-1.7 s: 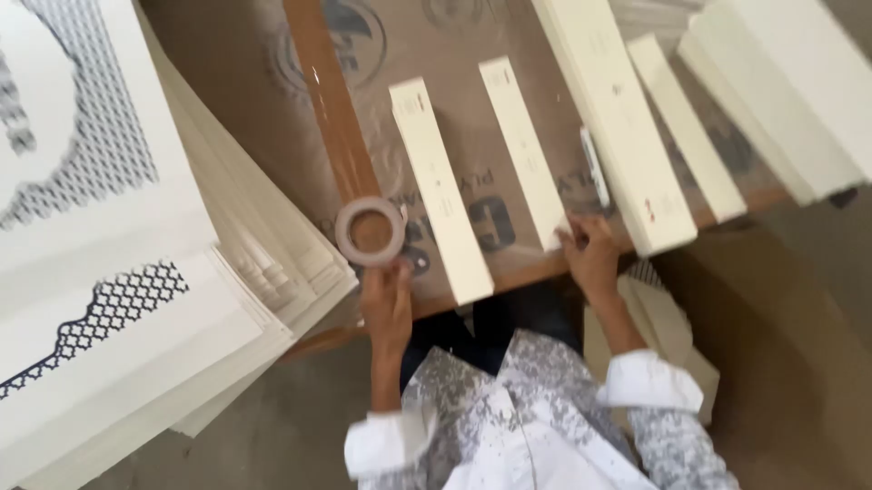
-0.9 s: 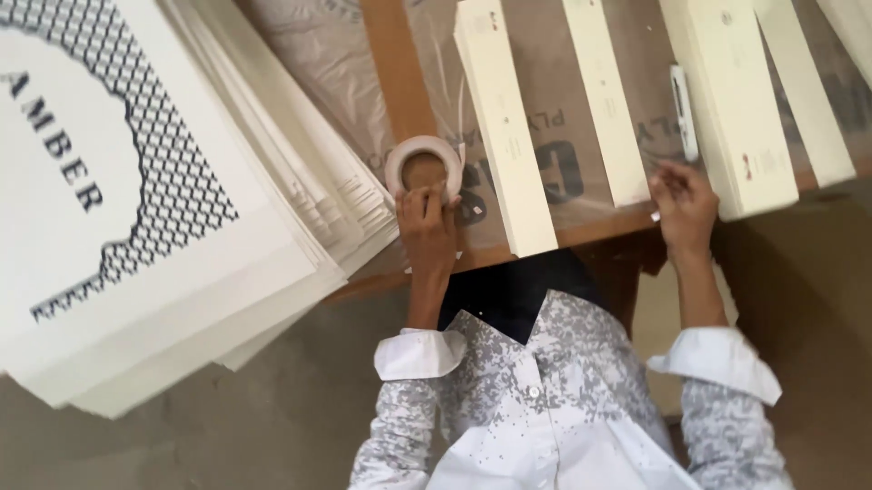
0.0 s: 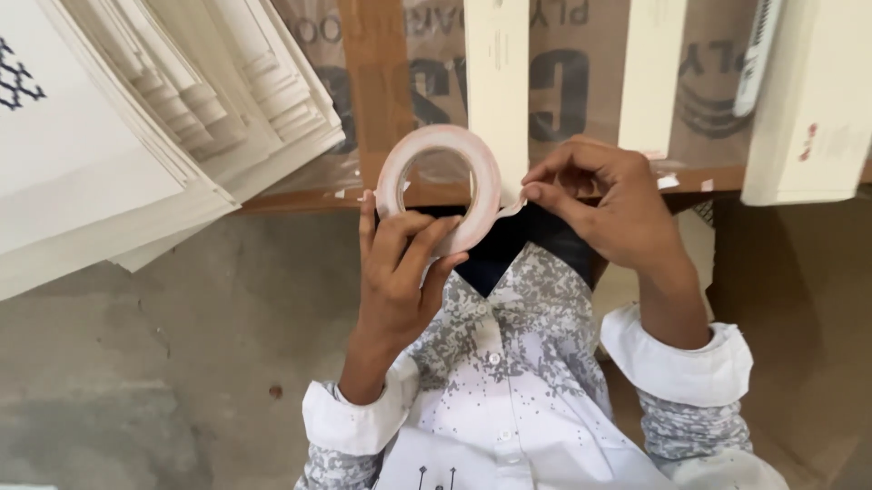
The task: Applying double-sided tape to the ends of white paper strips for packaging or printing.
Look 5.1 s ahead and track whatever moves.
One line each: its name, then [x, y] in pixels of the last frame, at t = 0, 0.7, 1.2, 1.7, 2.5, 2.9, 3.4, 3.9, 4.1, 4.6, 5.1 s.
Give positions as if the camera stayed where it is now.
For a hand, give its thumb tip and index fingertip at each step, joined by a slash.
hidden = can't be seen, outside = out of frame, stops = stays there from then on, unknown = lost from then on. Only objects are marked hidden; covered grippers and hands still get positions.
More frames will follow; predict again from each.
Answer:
double-sided tape roll: [439, 188] [408, 165] [405, 162] [410, 162] [414, 164] [413, 163] [408, 165] [414, 172] [417, 174] [416, 172] [395, 184]
left hand: [464, 256]/[451, 221] [453, 218]/[461, 193] [475, 197]/[457, 199] [478, 201]/[457, 203] [483, 201]/[458, 203] [479, 204]/[456, 208] [480, 202]/[454, 210] [469, 209]/[458, 211] [472, 216]/[462, 213] [465, 221]/[459, 216] [444, 238]/[437, 233]
right hand: [527, 194]/[532, 186] [535, 196]/[538, 195] [526, 195]/[533, 192] [526, 193]/[532, 191] [522, 194]/[531, 192] [563, 179]/[565, 183] [532, 220]/[520, 200] [505, 218]/[485, 203] [518, 225]/[489, 203] [499, 223]/[487, 204] [506, 224]/[505, 198]

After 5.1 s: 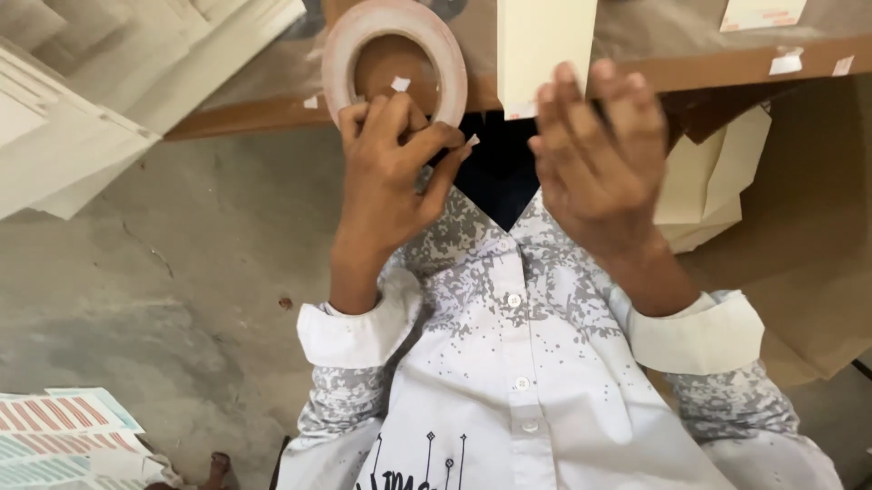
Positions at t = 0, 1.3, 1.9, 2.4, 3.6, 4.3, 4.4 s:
double-sided tape roll: [395, 72] [396, 87] [392, 86] [397, 104] [401, 55] [396, 61] [393, 63]
cream paper strip: [546, 49] outside outside outside [747, 27] stops
left hand: [464, 151]/[456, 144] [465, 152]/[455, 145] [469, 155]/[457, 142] [461, 165]/[462, 142] [501, 125]/[473, 109] [486, 120]/[468, 107] [484, 117]/[469, 103]
right hand: [550, 130]/[555, 91] [636, 59]/[647, 65] outside [739, 69]/[740, 30] [585, 107]/[591, 108] [581, 110]/[594, 114] [580, 112]/[593, 119]

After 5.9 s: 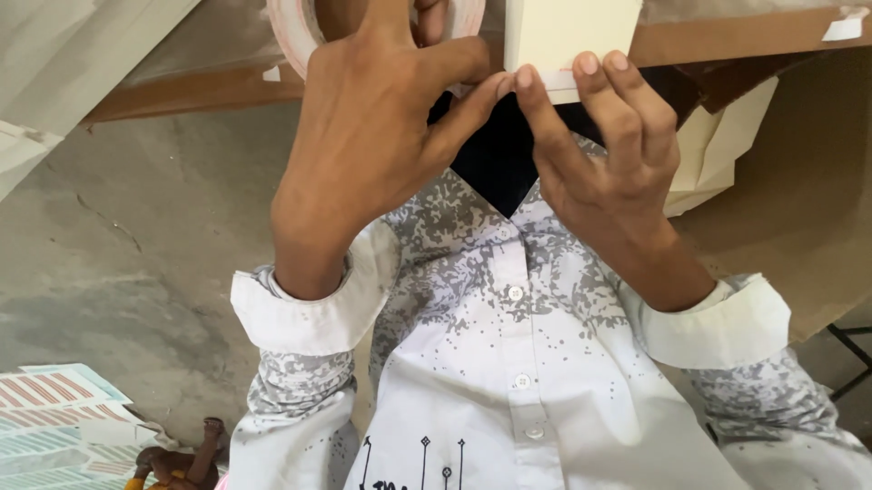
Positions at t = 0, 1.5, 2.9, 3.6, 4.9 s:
double-sided tape roll: [376, 11] [346, 24] [356, 18] [369, 19] [359, 48]
cream paper strip: [575, 37] outside outside outside outside
left hand: [510, 86]/[476, 76] [465, 109]/[435, 106] [483, 107]/[439, 89] [478, 137]/[445, 98] [465, 160]/[446, 139]
right hand: [560, 111]/[525, 79] [529, 96]/[575, 34] outside [782, 47]/[792, 41] [591, 158]/[600, 162]

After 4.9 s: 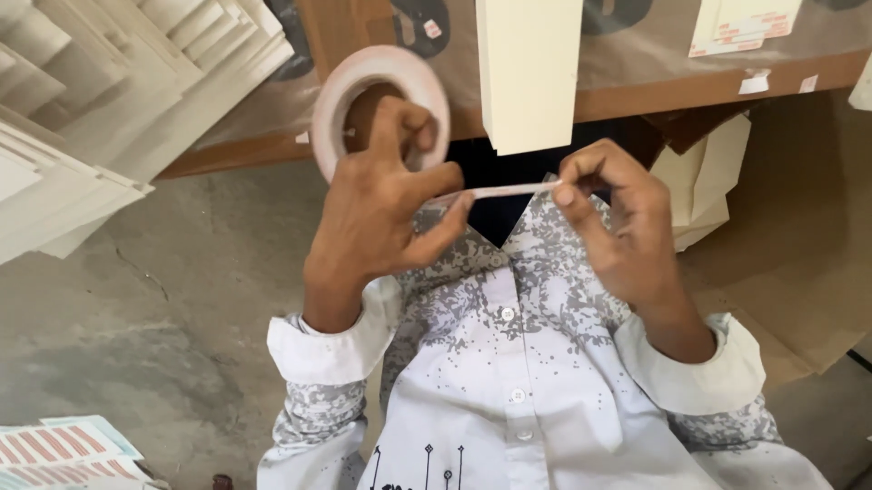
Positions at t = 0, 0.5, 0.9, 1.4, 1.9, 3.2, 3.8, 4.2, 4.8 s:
double-sided tape roll: [380, 120] [395, 95] [389, 93] [391, 93] [389, 98] [399, 107] [363, 169] [361, 169] [367, 165]
cream paper strip: [531, 71] [531, 71] [531, 71] [531, 71] [531, 71] [531, 71] [522, 84] outside outside
cream paper strip: hidden hidden hidden hidden hidden hidden hidden [501, 159] outside
left hand: [460, 196]/[446, 182] [494, 151]/[462, 155] [488, 142]/[461, 153] [489, 144]/[457, 157] [489, 150]/[462, 156] [478, 170]/[451, 177] [439, 217]/[423, 225] [440, 216]/[424, 217] [432, 196]/[418, 203]
right hand: [556, 191]/[564, 194] [562, 135]/[569, 136] [560, 129]/[567, 128] [562, 125]/[570, 124] [573, 121]/[600, 125] [503, 141]/[510, 148] [506, 167]/[535, 110] [555, 156]/[536, 129] [771, 73]/[784, 37]

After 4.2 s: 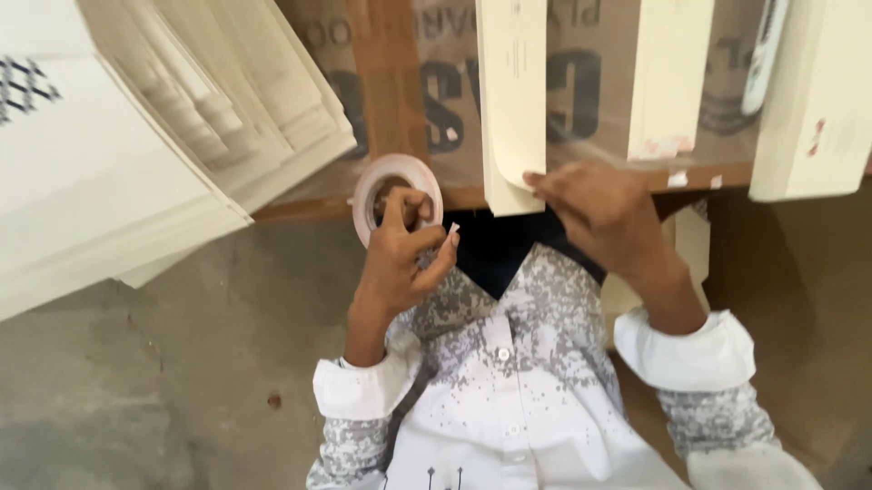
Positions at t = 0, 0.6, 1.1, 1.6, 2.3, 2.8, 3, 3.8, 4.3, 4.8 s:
double-sided tape roll: [398, 203] [406, 196] [409, 194] [408, 195] [408, 199] [407, 200] [409, 200] [404, 200] [421, 193] [404, 190]
cream paper strip: [516, 84] outside outside outside outside outside outside [636, 139] stops
cream paper strip: [504, 200] outside outside outside outside outside outside [515, 55] [500, 154] [500, 154]
left hand: [457, 241]/[443, 243] [453, 221]/[441, 228] [463, 222]/[451, 225] [463, 224]/[452, 229] [465, 227]/[452, 231] [465, 227]/[454, 231] [464, 227]/[453, 231] [462, 227]/[450, 229] [455, 253]/[455, 233] [467, 242]/[445, 231]
right hand: [545, 199]/[530, 178] [698, 149]/[700, 125] [631, 153]/[695, 94] [732, 118]/[766, 114] [699, 143]/[695, 119] [748, 123]/[761, 122] [719, 134]/[783, 118] [515, 202]/[514, 190] [489, 231]/[492, 203] [513, 250]/[523, 248]

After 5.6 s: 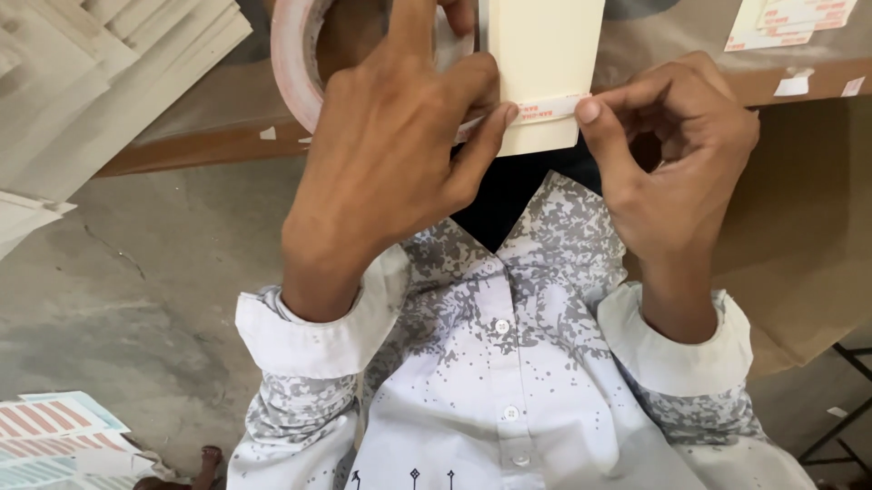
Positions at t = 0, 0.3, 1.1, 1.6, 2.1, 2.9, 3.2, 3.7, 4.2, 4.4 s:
double-sided tape roll: [371, 48] [373, 52] [371, 48] [372, 48] [347, 92] [346, 98] [355, 98] [357, 97] [357, 90] [363, 86]
cream paper strip: [546, 54] [546, 54] [546, 54] [546, 54] [546, 54] outside outside outside stops
left hand: [508, 108]/[473, 96] [510, 116]/[482, 93] [505, 113]/[471, 99] [493, 121]/[477, 102] [423, 187]/[418, 176] [429, 174]/[421, 170] [424, 173]/[423, 167] [422, 171]/[418, 166] [435, 197]/[427, 166] [437, 197]/[437, 167]
right hand: [582, 97]/[601, 106] [582, 94]/[606, 104] [575, 132]/[554, 102] [535, 134]/[513, 102] [569, 94]/[622, 33] outside outside outside [472, 174]/[481, 135] [464, 175]/[478, 160]

